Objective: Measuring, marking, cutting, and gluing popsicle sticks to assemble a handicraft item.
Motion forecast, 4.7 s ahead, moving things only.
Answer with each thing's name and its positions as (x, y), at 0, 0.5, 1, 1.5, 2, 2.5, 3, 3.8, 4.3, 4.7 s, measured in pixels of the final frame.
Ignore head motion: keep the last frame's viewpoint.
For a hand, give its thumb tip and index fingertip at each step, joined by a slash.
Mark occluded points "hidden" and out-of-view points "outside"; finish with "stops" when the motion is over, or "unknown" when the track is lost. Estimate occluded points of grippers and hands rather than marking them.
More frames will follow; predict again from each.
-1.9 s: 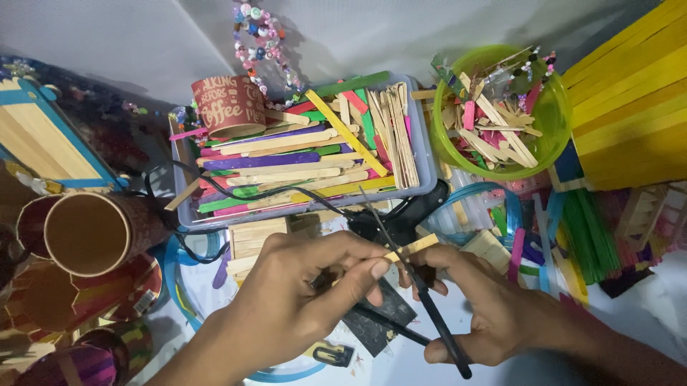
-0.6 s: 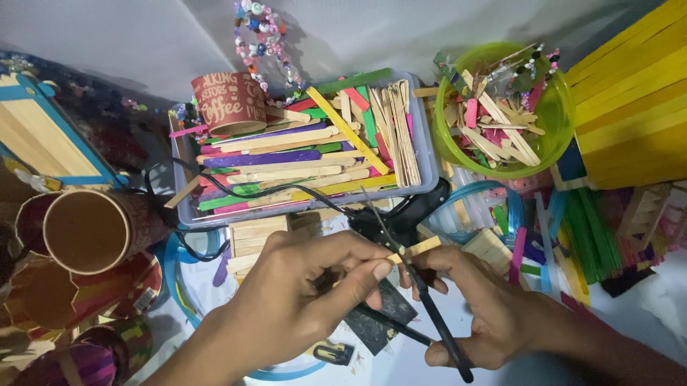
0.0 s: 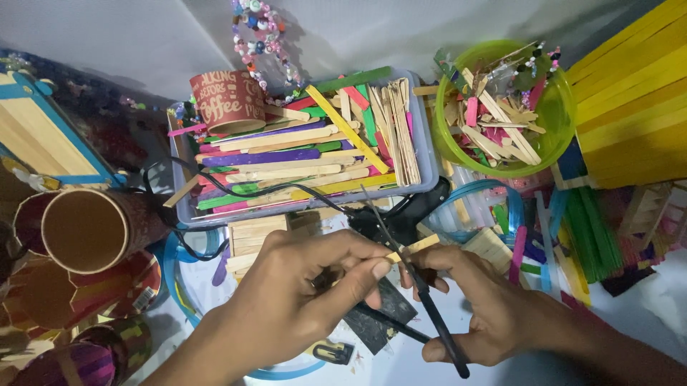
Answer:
black-handled scissors: (416, 279) (415, 277) (415, 277) (416, 279) (416, 278) (417, 277) (418, 281) (418, 275) (427, 267) (513, 230)
plain wooden popsicle stick: (391, 257) (391, 257) (392, 258) (394, 260) (395, 261) (396, 259) (397, 262) (397, 256) (386, 241) (357, 253)
left hand: (381, 265)/(401, 271) (382, 264)/(399, 271) (383, 268)/(400, 274) (384, 269)/(397, 275) (383, 269)/(396, 273) (387, 267)/(389, 268) (384, 270)/(388, 276) (384, 264)/(391, 264) (380, 246)/(397, 222) (362, 239)/(375, 213)
right hand: (426, 351)/(410, 272) (424, 349)/(409, 270) (422, 347)/(408, 271) (428, 346)/(408, 267) (423, 348)/(409, 263) (423, 347)/(410, 262) (426, 353)/(410, 262) (429, 342)/(409, 254) (425, 318)/(414, 253) (507, 307)/(515, 211)

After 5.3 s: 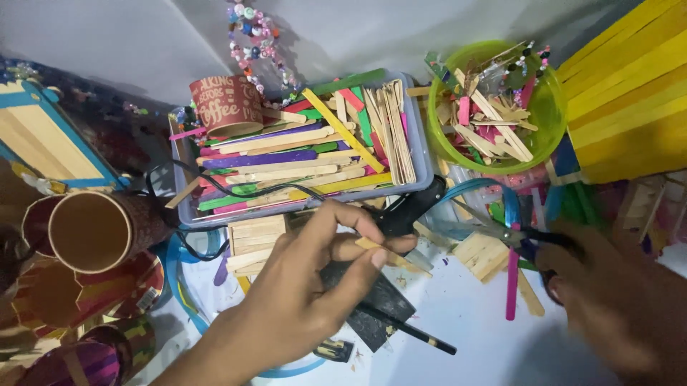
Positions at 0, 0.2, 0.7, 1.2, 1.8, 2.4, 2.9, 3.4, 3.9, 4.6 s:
black-handled scissors: (513, 236) (512, 229) (484, 222) stops
plain wooden popsicle stick: (384, 253) (386, 253) (431, 289) (409, 296) (396, 303) (392, 305) (394, 307) (396, 309) (397, 311) (387, 306)
black sandpaper sheet: (372, 307) (372, 307) (372, 307) (357, 292) (360, 292) stops
left hand: (378, 255)/(372, 243) (384, 262)/(373, 258) (407, 301)/(409, 292) (361, 315)/(369, 302) (359, 308)/(365, 302) (357, 315)/(367, 307) (364, 310)/(364, 313) (360, 318)/(360, 316) (362, 316)/(361, 318) (358, 316)/(357, 311)
right hand: (564, 288)/(541, 264) (564, 269)/(545, 255) (438, 296)/(437, 282) (391, 294)/(400, 296) (390, 299)/(403, 301) (399, 289)/(387, 293) (386, 295)/(395, 305) (389, 294)/(393, 302) (387, 303)/(397, 311) (378, 292)/(393, 303)

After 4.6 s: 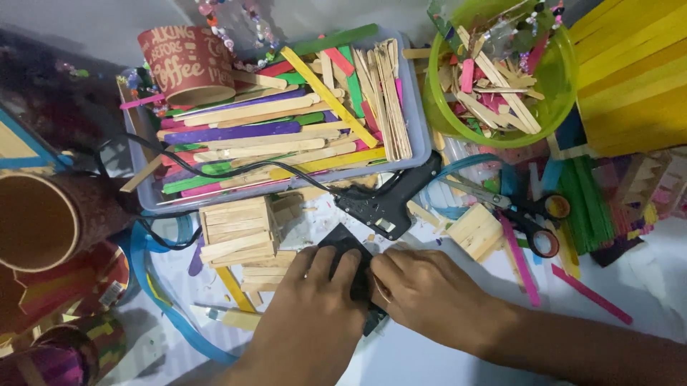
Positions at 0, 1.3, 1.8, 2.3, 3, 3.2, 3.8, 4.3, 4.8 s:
plain wooden popsicle stick: (380, 289) (411, 245) (374, 233) (380, 233) (376, 228) (375, 226) (425, 254) (424, 240) (438, 239)
clear plastic ruler: hidden hidden hidden hidden (365, 300) (358, 303) (433, 261) (438, 264) (437, 267)
black sandpaper sheet: (355, 277) (373, 304) stops
left hand: (350, 302)/(349, 296) (347, 273)/(350, 250) (346, 257)/(338, 248) (340, 255)/(341, 248) (326, 250)/(337, 228) (328, 251)/(335, 227) (364, 271)/(370, 246) (372, 259)/(381, 235) (382, 269)/(401, 250)
right hand: (370, 275)/(386, 286) (460, 245)/(459, 213) (481, 267)/(469, 238) (397, 335)/(374, 299) (393, 318)/(372, 290) (387, 320)/(378, 308) (470, 255)/(483, 252) (478, 224)/(489, 213) (467, 231)/(496, 214)

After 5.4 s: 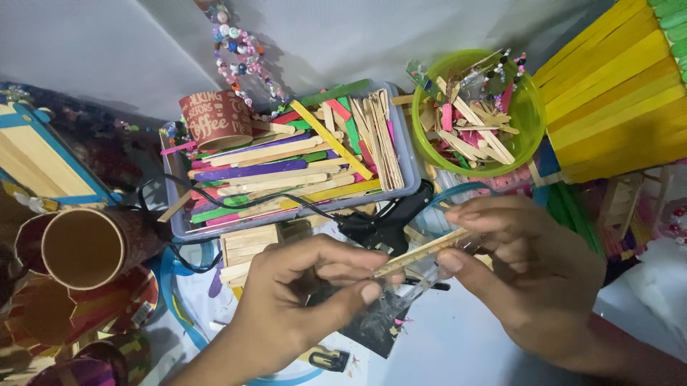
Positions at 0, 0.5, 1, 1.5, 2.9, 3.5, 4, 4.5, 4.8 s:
plain wooden popsicle stick: (421, 252) (412, 253) (410, 258) (413, 257) (426, 257) (422, 257) (420, 258) (411, 264) (416, 265)
right hand: (447, 253)/(465, 226) (451, 255)/(457, 237) (459, 255)/(460, 239) (461, 252)/(455, 239) (463, 250)/(461, 218) (463, 249)/(462, 221) (467, 249)/(459, 223) (458, 255)/(456, 236) (448, 270)/(443, 231)

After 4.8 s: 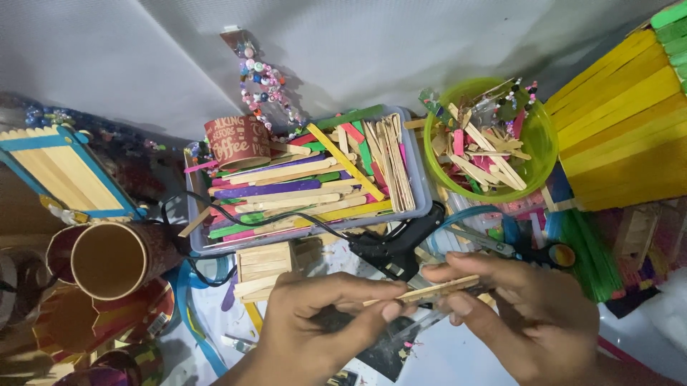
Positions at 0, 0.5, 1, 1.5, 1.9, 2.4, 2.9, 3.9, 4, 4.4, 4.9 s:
plain wooden popsicle stick: (425, 291) (429, 293) (422, 300) (427, 303) (427, 303) (419, 301) (416, 302) (421, 310) (417, 323) (461, 237) (504, 154)
clear plastic ruler: (423, 312) (425, 317) (428, 322) (431, 324) (429, 324) (423, 324) (422, 325) (412, 322) (411, 322) hidden hidden
left hand: (395, 307)/(403, 287) (395, 311)/(401, 292) (405, 324)/(415, 280) (406, 333)/(417, 290) (408, 325)/(415, 290) (398, 315)/(408, 289) (402, 324)/(397, 272) (388, 338)/(411, 308) (392, 342)/(412, 308) (355, 338)/(401, 300) (392, 361)/(374, 346)
right hand: (457, 296)/(453, 256) (452, 299)/(454, 261) (466, 292)/(465, 273) (471, 295)/(473, 278) (468, 297)/(454, 265) (463, 299)/(465, 273) (469, 291)/(467, 286) (433, 317)/(432, 308) (444, 334)/(437, 319) (499, 298)/(494, 292) (510, 176)/(536, 170)

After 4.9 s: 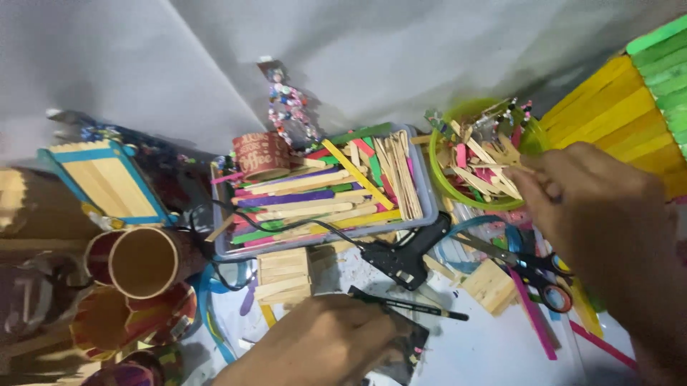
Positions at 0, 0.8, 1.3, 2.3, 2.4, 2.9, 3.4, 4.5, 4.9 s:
black-handled scissors: (517, 263) (517, 263) (517, 263) (517, 263) (517, 263) (517, 263) (517, 263) (510, 258) (503, 265)
plain wooden popsicle stick: (502, 166) hidden hidden (494, 263) (477, 286) (405, 316) (387, 308) (411, 328) (412, 330)
left hand: (402, 354)/(385, 342) (320, 297)/(340, 271) (351, 280)/(351, 280) (403, 356)/(377, 341) (395, 352)/(383, 346) (408, 327)/(408, 319) (381, 326)/(409, 292) (396, 346)/(414, 329) (399, 344)/(417, 326)
right hand: (509, 186)/(533, 180) (353, 179)/(350, 172) (358, 173)/(350, 175) (498, 285)/(477, 269) (507, 291)/(487, 281) (487, 293)/(475, 275) (440, 279)/(442, 266) (475, 241)/(477, 232) (480, 252)/(487, 245)

